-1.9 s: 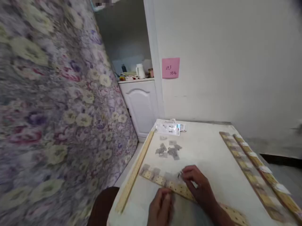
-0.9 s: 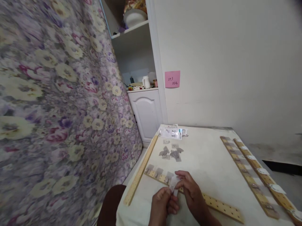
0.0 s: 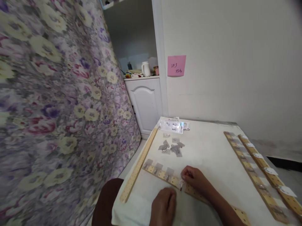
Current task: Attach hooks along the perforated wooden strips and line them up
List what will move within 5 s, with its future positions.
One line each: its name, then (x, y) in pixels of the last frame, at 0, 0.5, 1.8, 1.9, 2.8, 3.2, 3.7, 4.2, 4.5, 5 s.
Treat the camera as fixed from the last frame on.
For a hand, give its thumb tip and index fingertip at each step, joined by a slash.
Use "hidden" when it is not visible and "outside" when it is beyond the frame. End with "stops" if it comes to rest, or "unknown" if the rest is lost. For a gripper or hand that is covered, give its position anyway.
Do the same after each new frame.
left hand: (175, 194)/(176, 202) (175, 199)/(177, 191) (173, 205)/(178, 188) (172, 205)/(178, 188) (172, 205)/(179, 188) (172, 204)/(178, 189) (175, 191)/(180, 186) (174, 191)/(180, 187) (175, 190)/(180, 188) (175, 190)/(180, 186)

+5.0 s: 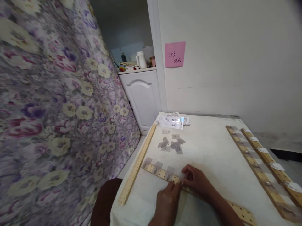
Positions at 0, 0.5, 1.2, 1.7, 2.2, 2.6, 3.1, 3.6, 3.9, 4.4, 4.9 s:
clear adhesive hook: hidden hidden hidden hidden hidden (181, 151) (194, 156) (198, 171) (198, 177) (192, 175) (196, 180)
left hand: (177, 191)/(182, 186) (176, 189)/(181, 186) (174, 189)/(178, 189) (171, 148)/(176, 144) unknown
right hand: (184, 182)/(184, 176) (184, 183)/(183, 175) (205, 176)/(204, 176) (204, 175)/(203, 174) (204, 174)/(203, 173) (205, 173)/(203, 173) (206, 165)/(202, 167) (203, 174)/(199, 171) (198, 179)/(195, 173) (196, 179)/(195, 172) (200, 179)/(197, 173)

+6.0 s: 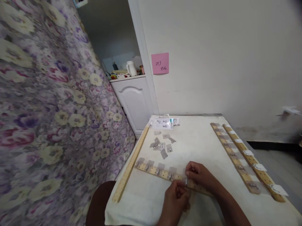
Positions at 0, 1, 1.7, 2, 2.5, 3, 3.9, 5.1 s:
left hand: (189, 195)/(186, 190) (180, 200)/(184, 189) (179, 204)/(184, 186) (179, 204)/(184, 185) stops

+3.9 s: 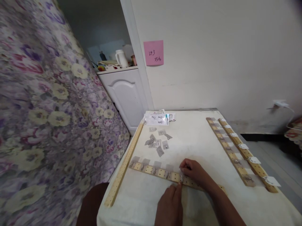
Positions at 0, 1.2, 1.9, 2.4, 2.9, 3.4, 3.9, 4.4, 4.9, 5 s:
left hand: (177, 204)/(181, 184) (176, 201)/(181, 184) (175, 202)/(179, 183) (174, 201)/(179, 183) (174, 201)/(178, 182) (176, 202)/(178, 183) (175, 201)/(178, 181) (175, 202)/(177, 182) (169, 195)/(174, 182) (156, 172)/(162, 169)
right hand: (184, 170)/(182, 170) (183, 176)/(181, 170) (183, 177)/(181, 170) (182, 176)/(181, 170) (191, 175)/(191, 174) (199, 190)/(195, 183) (198, 190)/(198, 184) (192, 184)/(193, 183) (192, 189)/(189, 178) (193, 184)/(190, 178)

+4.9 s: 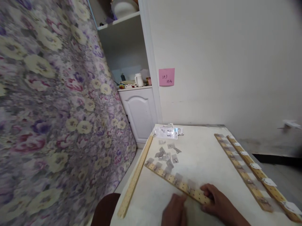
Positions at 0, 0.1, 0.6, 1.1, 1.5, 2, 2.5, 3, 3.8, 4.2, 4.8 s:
clear adhesive hook: hidden hidden hidden (169, 153) (194, 179) (196, 187) (203, 197) (215, 195) (205, 192) stops
left hand: (183, 208)/(186, 196) (170, 181)/(175, 180) (175, 158)/(172, 157) (170, 155)/(170, 158) (188, 184)/(191, 189) (188, 191)/(190, 188) (202, 198)/(197, 204) (204, 212)/(203, 217) (198, 203)/(201, 207) (197, 213)/(203, 205) (197, 220)/(202, 203)
right hand: (206, 206)/(202, 193) (206, 200)/(202, 193) (206, 193)/(204, 192) (206, 189)/(205, 189) (206, 175)/(198, 176) (202, 189)/(197, 184) (205, 194)/(202, 190) (212, 187)/(210, 188) (205, 187)/(203, 188) stops

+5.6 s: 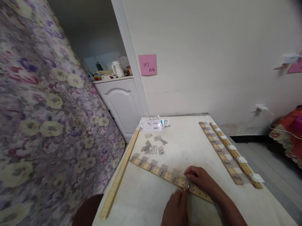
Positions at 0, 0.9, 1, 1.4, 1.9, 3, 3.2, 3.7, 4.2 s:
right hand: (188, 176)/(186, 177) (189, 177)/(186, 177) (189, 177)/(186, 177) (189, 177)/(186, 177) (189, 177)/(186, 177) (192, 185)/(186, 176) stops

